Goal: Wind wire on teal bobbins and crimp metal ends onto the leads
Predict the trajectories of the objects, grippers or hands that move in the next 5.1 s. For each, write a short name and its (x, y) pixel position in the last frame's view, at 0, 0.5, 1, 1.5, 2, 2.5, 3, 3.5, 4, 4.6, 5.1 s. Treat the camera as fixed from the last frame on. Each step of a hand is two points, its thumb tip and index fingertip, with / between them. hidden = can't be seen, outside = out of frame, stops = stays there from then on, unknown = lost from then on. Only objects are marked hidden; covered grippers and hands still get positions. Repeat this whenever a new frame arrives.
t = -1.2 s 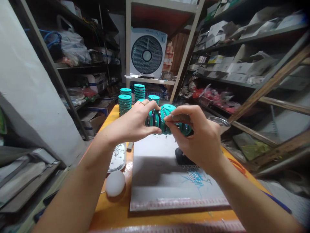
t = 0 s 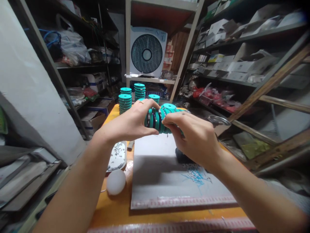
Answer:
row of teal bobbins: (161, 121) (163, 118) (163, 117) (168, 121) (169, 120) (178, 122) stops
left hand: (159, 132)/(161, 111) (158, 129)/(161, 114) (158, 130)/(160, 113) (159, 131)/(161, 110) (162, 133)/(166, 105) (183, 140)/(194, 106) (186, 138)/(187, 109) (187, 130)/(188, 106) (186, 129)/(188, 110) stops
right hand: (171, 123)/(164, 126) (170, 128)/(159, 131) (170, 136)/(161, 127) (192, 168)/(184, 167) (198, 176)/(197, 180) (205, 179)/(202, 180) (207, 173)/(204, 175) (223, 128)/(225, 122) (210, 122)/(211, 117) (209, 124)/(205, 124) (202, 131)/(194, 129)

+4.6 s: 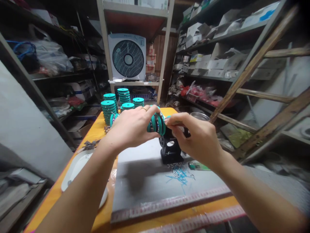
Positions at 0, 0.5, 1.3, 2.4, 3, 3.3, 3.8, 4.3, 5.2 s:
left hand: (158, 133)/(158, 113) (158, 131)/(158, 114) (157, 132)/(157, 115) (156, 138)/(158, 110) (155, 133)/(152, 114) stops
right hand: (174, 124)/(168, 126) (171, 132)/(162, 132) (163, 128)/(168, 129) (214, 214)/(208, 217) (183, 137)/(183, 133) (166, 124)/(166, 122) (163, 126)/(162, 125) (165, 129)/(161, 132) (159, 128)/(168, 127)

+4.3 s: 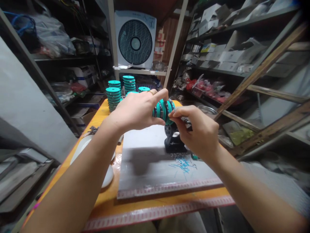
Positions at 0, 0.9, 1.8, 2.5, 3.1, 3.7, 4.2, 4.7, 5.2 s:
row of teal bobbins: (157, 111) (157, 111) (157, 115) (150, 112) stops
left hand: (163, 121)/(165, 102) (163, 121)/(164, 102) (173, 106)/(163, 101) (148, 129)/(158, 102) (149, 123)/(153, 100) stops
right hand: (177, 117)/(174, 119) (170, 116)/(180, 115) (174, 156)/(173, 156) (172, 157)/(169, 159) (178, 130)/(177, 124) (162, 113)/(160, 108) (162, 117)/(157, 116) (162, 122)/(153, 118) (162, 128)/(153, 116)

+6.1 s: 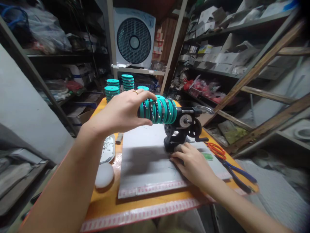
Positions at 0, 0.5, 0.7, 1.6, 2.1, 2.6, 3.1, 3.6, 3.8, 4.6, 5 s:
left hand: (151, 122)/(154, 100) (147, 124)/(151, 101) (149, 122)/(151, 101) (149, 122)/(151, 102) (147, 121)/(149, 104) stops
right hand: (173, 156)/(173, 159) (178, 141)/(174, 140) (171, 122)/(169, 119) (159, 116)/(159, 112) (161, 121)/(153, 122) (160, 129)/(151, 118) (158, 139)/(149, 125) (138, 136)/(142, 125) (143, 143)/(146, 130) (140, 137)/(140, 129) (161, 161)/(146, 147)

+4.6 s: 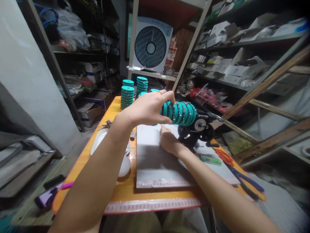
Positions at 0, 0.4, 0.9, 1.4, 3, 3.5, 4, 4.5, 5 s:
left hand: (170, 121)/(174, 105) (169, 120)/(174, 105) (170, 122)/(175, 105) (171, 121)/(174, 103) (154, 121)/(162, 97) unknown
right hand: (153, 136)/(153, 128) (175, 159)/(161, 145) (210, 217)/(191, 198) (185, 220)/(175, 201) (201, 210)/(188, 197) (192, 159)/(187, 157) (188, 155)/(183, 156) (183, 153)/(180, 154) (181, 156)/(178, 157)

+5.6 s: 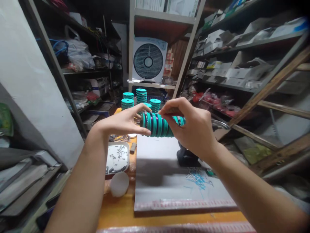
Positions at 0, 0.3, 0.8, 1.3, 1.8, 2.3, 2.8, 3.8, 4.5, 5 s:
right hand: (168, 115)/(165, 113) (161, 112)/(157, 111) (160, 116)/(156, 116) (160, 119)/(154, 120) (161, 124)/(151, 122) (171, 139)/(158, 129) (191, 174)/(186, 178) (155, 118)/(153, 121) (149, 119)/(148, 121) (150, 119)/(147, 120)

